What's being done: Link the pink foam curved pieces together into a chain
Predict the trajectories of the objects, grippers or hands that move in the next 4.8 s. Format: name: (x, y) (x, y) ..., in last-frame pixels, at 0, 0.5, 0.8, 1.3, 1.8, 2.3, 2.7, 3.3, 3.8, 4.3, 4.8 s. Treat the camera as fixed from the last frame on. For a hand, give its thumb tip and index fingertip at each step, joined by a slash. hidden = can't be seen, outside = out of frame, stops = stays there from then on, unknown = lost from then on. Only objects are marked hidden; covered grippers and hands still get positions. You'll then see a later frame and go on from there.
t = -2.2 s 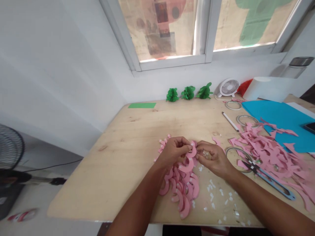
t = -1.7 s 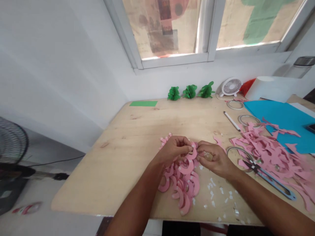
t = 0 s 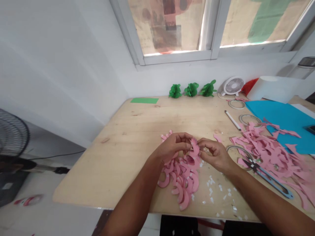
pink foam chain of curved pieces: (194, 154) (194, 156) (193, 156) (193, 156) (193, 156) (196, 148) (200, 144) stops
left hand: (193, 149)/(194, 141) (195, 143)/(195, 144) (194, 142)/(194, 145) (194, 140)/(194, 144) (194, 139)/(192, 144) (192, 136)/(191, 141) (198, 142)/(196, 139) (199, 147)/(200, 136) (196, 144)/(197, 144) (195, 139)/(196, 135) (199, 144)/(200, 140)
right hand: (198, 152)/(196, 154) (197, 152)/(197, 155) (197, 152)/(197, 156) (196, 152)/(195, 154) (195, 152)/(194, 154) (198, 146)/(200, 149) (201, 142)/(204, 146) (202, 141)/(207, 147) (203, 141)/(205, 146) (203, 140)/(204, 144) (203, 142)/(202, 144)

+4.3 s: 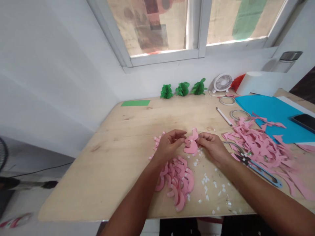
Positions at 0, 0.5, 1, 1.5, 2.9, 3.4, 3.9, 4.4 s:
left hand: (186, 139)/(187, 135) (190, 144)/(191, 139) (190, 145)/(191, 141) (190, 145)/(190, 141) (192, 146)/(192, 142) (191, 148)/(192, 142) (190, 147)/(191, 143) (192, 148)/(191, 139)
right hand: (195, 139)/(196, 143) (194, 142)/(194, 143) (194, 142)/(194, 144) (194, 143)/(193, 143) (191, 144)/(191, 142) stops

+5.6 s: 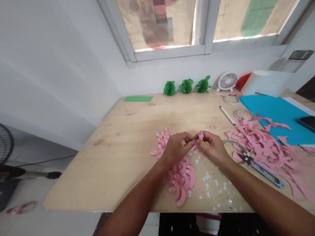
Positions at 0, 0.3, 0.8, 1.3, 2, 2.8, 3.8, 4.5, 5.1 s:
left hand: (193, 143)/(195, 143) (193, 143)/(195, 142) (193, 143)/(194, 142) (192, 138)/(191, 138) (194, 141)/(194, 136) (195, 142)/(195, 137) (191, 140)/(191, 135) (191, 141)/(194, 136) (191, 142)/(195, 137)
right hand: (197, 140)/(198, 144) (197, 141)/(199, 144) (195, 141)/(196, 143) (195, 141)/(198, 145) (195, 142)/(194, 144) (196, 143)/(195, 144) (194, 143)/(192, 145) (194, 145)/(200, 151) (194, 145)/(202, 151)

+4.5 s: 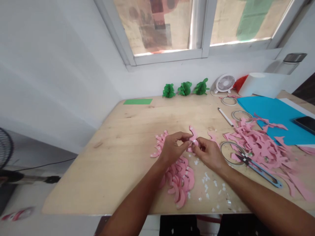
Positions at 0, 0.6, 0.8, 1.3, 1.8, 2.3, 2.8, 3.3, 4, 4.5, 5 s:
right hand: (193, 146)/(199, 153) (193, 146)/(201, 152) (193, 146)/(201, 152) (193, 146)/(200, 152) (192, 146)/(196, 153) (193, 142)/(194, 148) stops

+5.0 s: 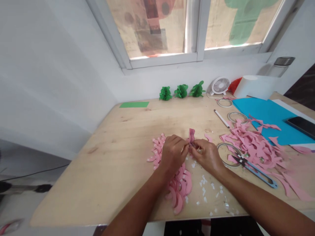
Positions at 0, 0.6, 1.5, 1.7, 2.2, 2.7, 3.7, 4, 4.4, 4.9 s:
left hand: (187, 144)/(189, 147) (187, 144)/(189, 146) (180, 143)/(185, 144) (180, 141)/(183, 144) (176, 138)/(180, 138) (185, 139)/(186, 140) (189, 147)/(190, 142) (188, 148)/(189, 142) (190, 152)/(190, 145) (189, 148)/(189, 145)
right hand: (192, 147)/(193, 152) (191, 146)/(195, 153) (192, 142)/(194, 146) (192, 142)/(194, 147) (188, 147)/(196, 153) (191, 144)/(190, 146) (196, 139)/(194, 141) (196, 140)/(194, 142) (195, 140)/(194, 142) (194, 141)/(193, 143)

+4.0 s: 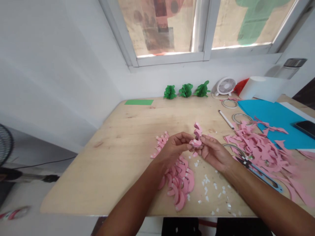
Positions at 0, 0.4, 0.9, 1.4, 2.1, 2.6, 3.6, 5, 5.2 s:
left hand: (193, 147)/(194, 140) (195, 150)/(195, 143) (194, 147)/(193, 143) (193, 144)/(192, 141) (194, 145)/(194, 142) (192, 144)/(193, 139) (192, 142)/(193, 142) (186, 140)/(188, 139) (185, 139)/(188, 141)
right hand: (200, 139)/(198, 141) (199, 139)/(198, 141) (198, 140)/(197, 142) (197, 139)/(194, 146) (195, 144)/(195, 148) (197, 143)/(195, 145) (196, 140)/(197, 144) (198, 140)/(199, 143) (199, 139)/(199, 142)

